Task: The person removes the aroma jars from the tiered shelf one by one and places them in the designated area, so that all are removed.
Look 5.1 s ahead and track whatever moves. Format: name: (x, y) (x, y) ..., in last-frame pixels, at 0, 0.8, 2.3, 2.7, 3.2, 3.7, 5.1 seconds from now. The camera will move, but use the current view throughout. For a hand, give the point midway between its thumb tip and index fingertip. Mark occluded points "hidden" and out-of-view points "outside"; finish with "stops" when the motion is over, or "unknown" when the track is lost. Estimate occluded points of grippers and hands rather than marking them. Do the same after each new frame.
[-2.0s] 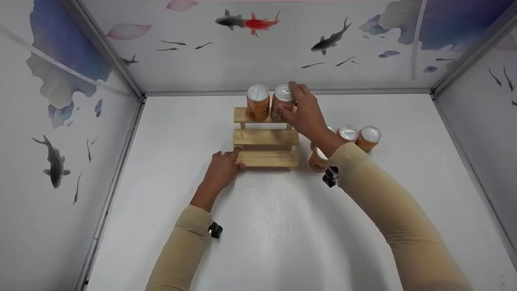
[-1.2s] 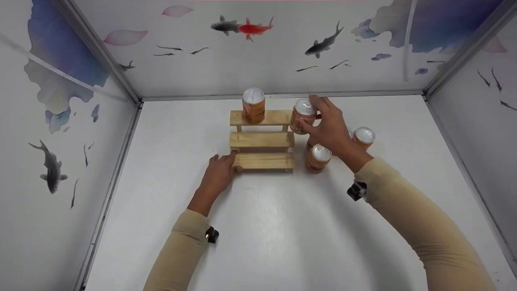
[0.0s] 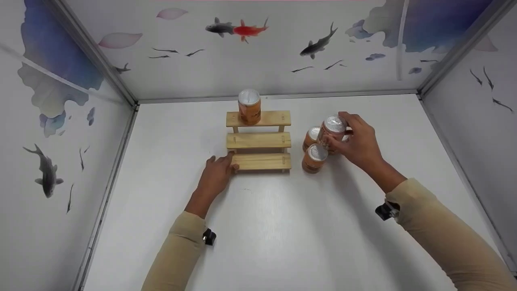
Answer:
orange aroma jar with silver lid: (332, 133) (344, 141) (338, 157) (338, 157) (338, 157) (333, 156) (333, 156)
right hand: (335, 127) (347, 137) (340, 154) (340, 154) (340, 150) (330, 132) (263, 110)

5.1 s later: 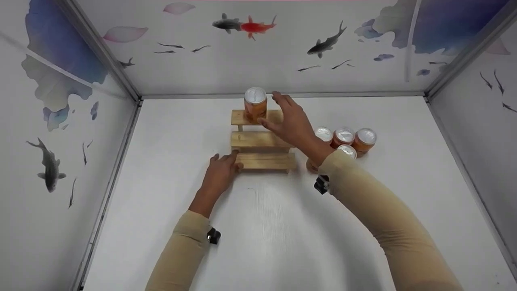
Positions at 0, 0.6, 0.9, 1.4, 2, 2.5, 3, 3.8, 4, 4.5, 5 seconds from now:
orange aroma jar with silver lid: (255, 105) (256, 104) (255, 104) (256, 104) (261, 102) (270, 103) (279, 105) (295, 109) (300, 109) (312, 112) (322, 115)
right hand: (269, 109) (261, 103) (260, 102) (259, 101) (263, 100) (273, 100) (281, 102) (297, 109) (302, 109) (314, 108) (325, 112)

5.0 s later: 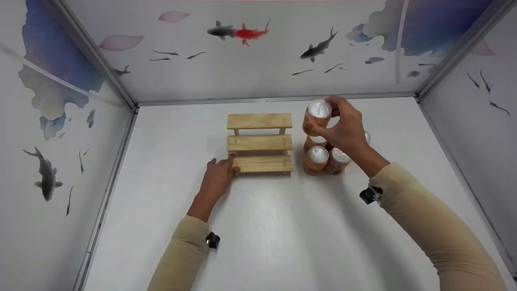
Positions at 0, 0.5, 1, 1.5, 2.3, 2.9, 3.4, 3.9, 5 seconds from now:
orange aroma jar with silver lid: (317, 117) (329, 122) (341, 125) (353, 132) (367, 141) (370, 145) (367, 152) (362, 159) (360, 161)
right hand: (319, 114) (332, 119) (345, 122) (357, 127) (370, 137) (375, 143) (371, 151) (365, 158) (363, 159)

